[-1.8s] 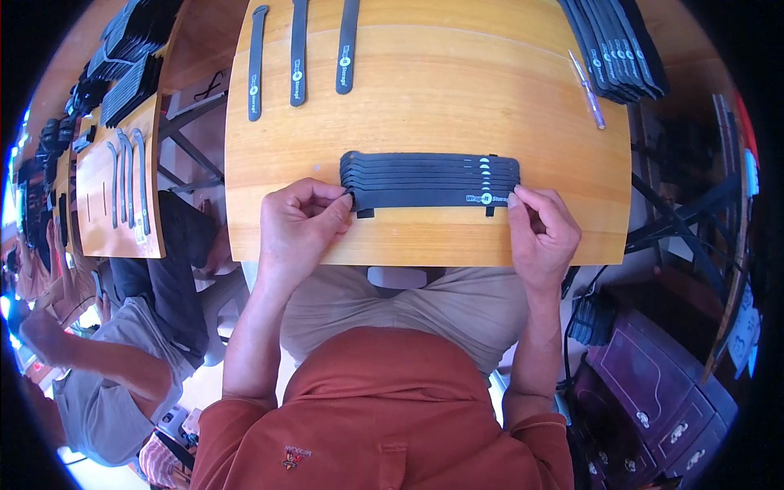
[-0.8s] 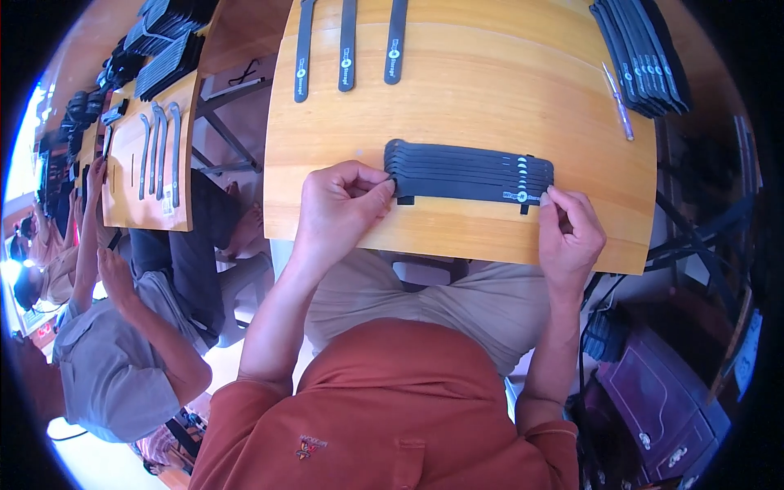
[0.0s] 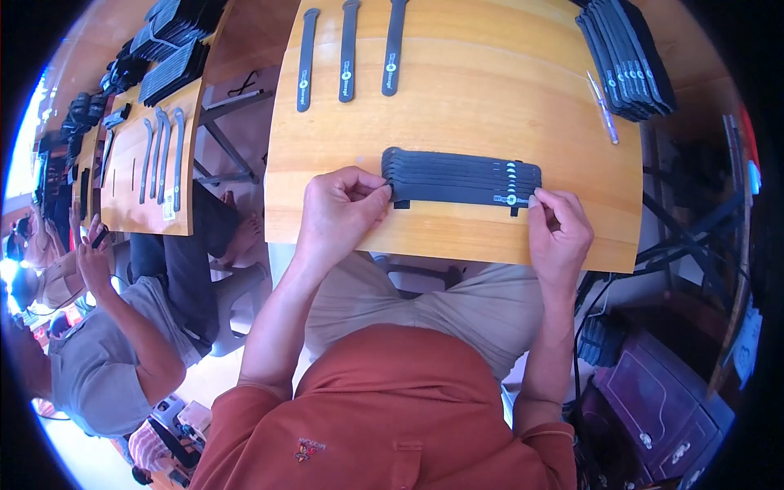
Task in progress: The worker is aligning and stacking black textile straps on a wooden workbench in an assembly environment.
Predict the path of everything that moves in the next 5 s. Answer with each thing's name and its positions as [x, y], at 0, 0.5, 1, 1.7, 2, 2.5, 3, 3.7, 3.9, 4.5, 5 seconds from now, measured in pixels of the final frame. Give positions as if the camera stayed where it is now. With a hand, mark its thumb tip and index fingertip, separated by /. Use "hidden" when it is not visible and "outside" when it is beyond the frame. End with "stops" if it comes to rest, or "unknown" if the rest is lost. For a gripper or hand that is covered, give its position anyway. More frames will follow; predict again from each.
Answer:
black strap with logo: [394, 44] [394, 44] [394, 44] [394, 44] [394, 44] [394, 44] [394, 44] [464, 50] [467, 51] [500, 79] [394, 264]
left hand: [386, 190]/[385, 191] [386, 189]/[386, 190] [387, 188]/[386, 188] [398, 204]/[391, 183] [437, 243]/[431, 193] [439, 248]/[434, 194] [399, 244]/[396, 192] [405, 243]/[402, 193] [406, 241]/[402, 193] [392, 225]/[378, 173] [359, 236]/[372, 226]
right hand: [536, 201]/[539, 193] [513, 210]/[518, 189] [473, 214]/[482, 189] [473, 214]/[482, 189] [473, 216]/[481, 189] [469, 227]/[480, 190] [487, 178]/[498, 160] [457, 94]/[461, 83] [480, 95]/[485, 87] [503, 135]/[504, 129] [481, 283]/[484, 269]

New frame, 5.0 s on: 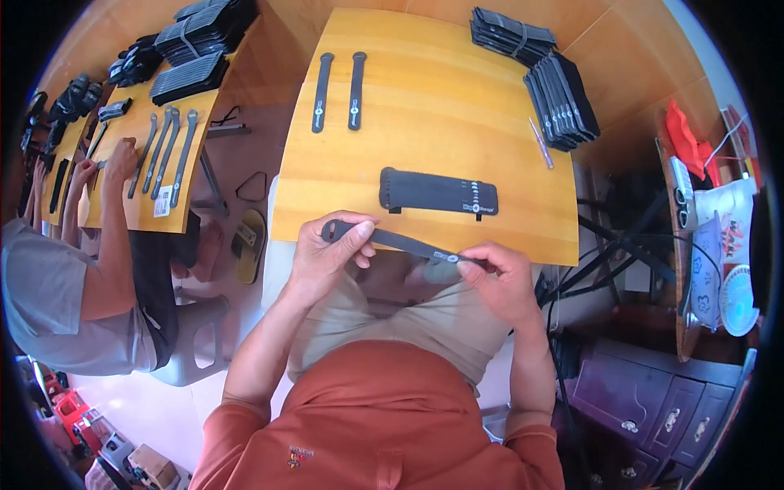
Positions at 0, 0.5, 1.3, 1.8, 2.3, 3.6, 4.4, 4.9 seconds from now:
black strap with logo: [399, 241] [428, 227] [440, 204] [441, 201] [442, 199] [445, 192] stops
left hand: [365, 226]/[373, 222] [374, 224]/[374, 218] [376, 208]/[375, 207] stops
right hand: [459, 268]/[460, 258] [482, 238]/[478, 234] [491, 220]/[493, 213] stops

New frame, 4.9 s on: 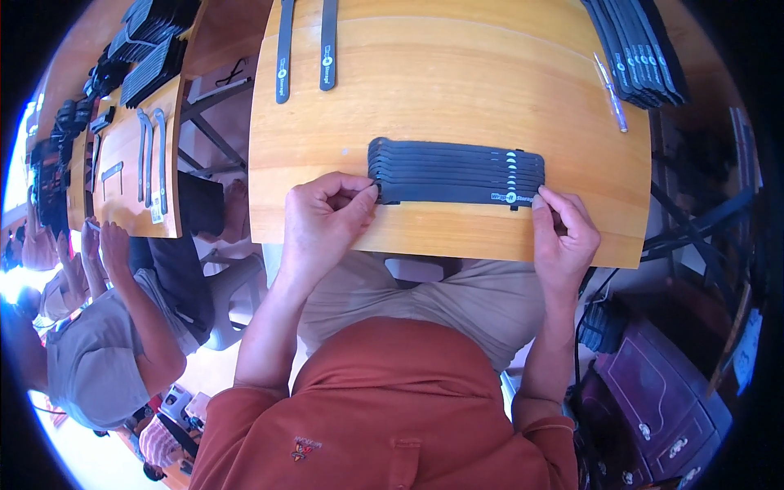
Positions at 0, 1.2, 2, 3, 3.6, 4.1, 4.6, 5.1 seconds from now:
black strap with logo: [330, 38] [330, 38] [330, 38] [330, 38] [330, 38] [366, 23] [331, 196] [366, 330]
left hand: [374, 189]/[373, 190] [372, 186]/[369, 188] [373, 186]/[368, 175] [392, 239]/[383, 179] [398, 237]/[386, 180] [402, 238]/[387, 183] [370, 268]/[380, 209] [323, 234]/[355, 209]
right hand: [538, 199]/[540, 188] [541, 198]/[542, 188] [538, 190]/[540, 182] [493, 229]/[514, 186] [342, 103]/[350, 80] [395, 73]/[404, 71] [468, 249]/[467, 240] [456, 303]/[458, 298]

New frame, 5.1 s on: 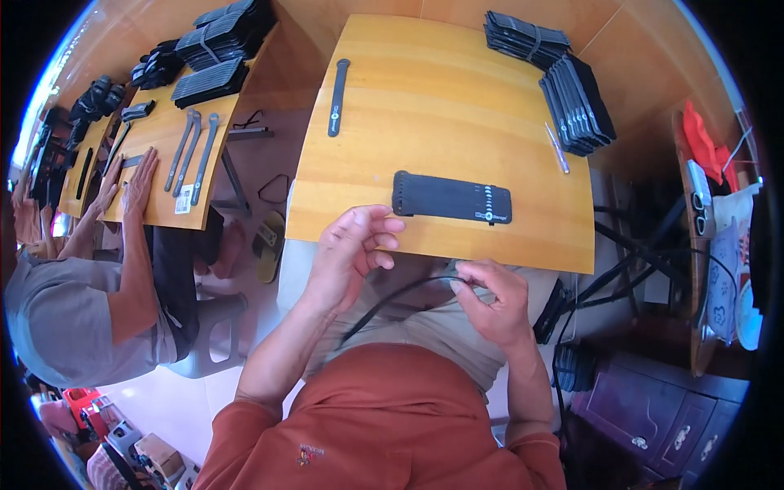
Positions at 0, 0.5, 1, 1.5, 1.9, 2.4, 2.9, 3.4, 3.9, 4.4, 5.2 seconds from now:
black strap with logo: [394, 294] [436, 282] [445, 240] [449, 220] stops
left hand: [368, 218]/[387, 210] [417, 297]/[425, 281] [393, 246]/[393, 245] [394, 217]/[390, 218] [390, 213]/[388, 214] stops
right hand: [458, 285]/[460, 275] [483, 276]/[483, 268] [507, 238]/[507, 231] [508, 228]/[509, 222] stops

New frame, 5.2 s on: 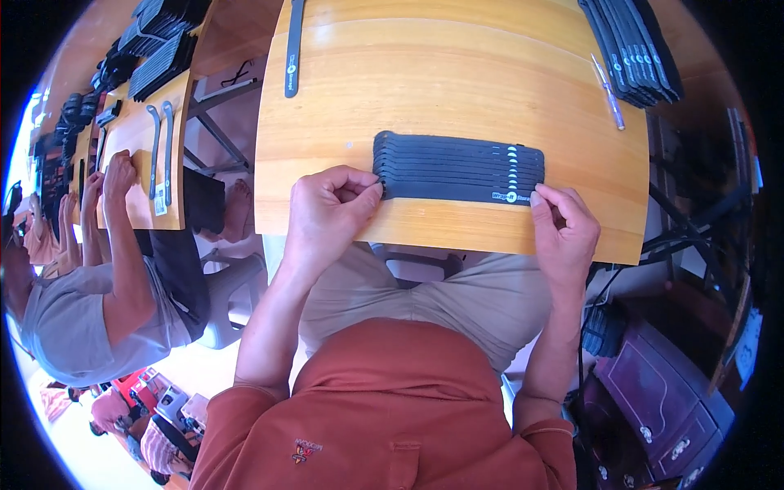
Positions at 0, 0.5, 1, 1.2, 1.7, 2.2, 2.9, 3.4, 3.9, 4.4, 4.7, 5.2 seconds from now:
left hand: [376, 189]/[373, 186] [377, 186]/[376, 184] [377, 189]/[374, 185] [376, 186]/[374, 185] [375, 186]/[373, 185] [375, 185]/[372, 184] [374, 183]/[371, 179] [376, 183]/[371, 179] [375, 183]/[365, 173] [447, 243]/[440, 182] [416, 242]/[408, 180] [358, 196]/[344, 148]
right hand: [535, 196]/[539, 190] [537, 195]/[540, 188] [536, 195]/[539, 188] [536, 196]/[539, 188] [536, 195]/[538, 187] [538, 194]/[539, 188] [508, 214]/[525, 191] [496, 212]/[511, 190] [493, 216]/[508, 191] [494, 215]/[509, 190] [482, 214]/[501, 186] [474, 225]/[500, 178]

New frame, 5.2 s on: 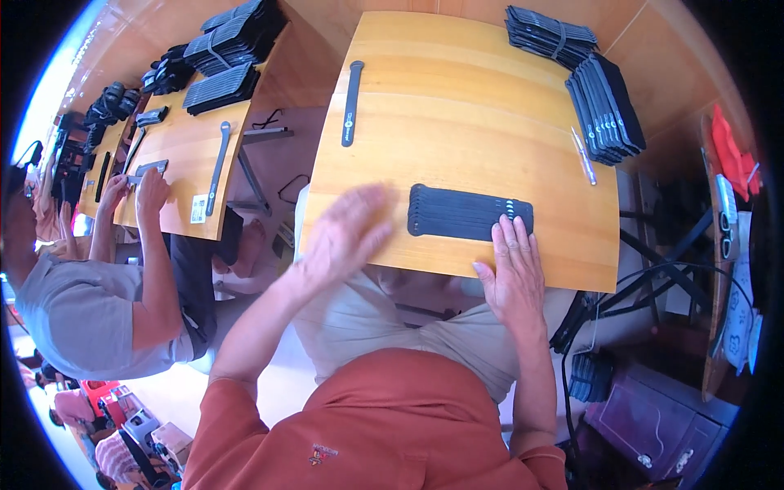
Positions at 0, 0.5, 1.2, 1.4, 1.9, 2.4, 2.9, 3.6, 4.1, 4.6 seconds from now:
black strap with logo: [352, 103] [346, 157] [318, 253] [328, 282] [428, 264] [461, 244] [467, 239] stops
left hand: [392, 232]/[382, 194] [368, 244]/[352, 207] [344, 280]/[360, 277] [335, 273]/[354, 274] [370, 252]/[375, 254] [399, 238]/[401, 236] stops
right hand: [477, 265]/[498, 227] [453, 270]/[464, 243] [375, 306]/[361, 295] [397, 330]/[387, 323] [496, 284]/[500, 273] [526, 256]/[528, 246] [530, 249]/[530, 241] stops

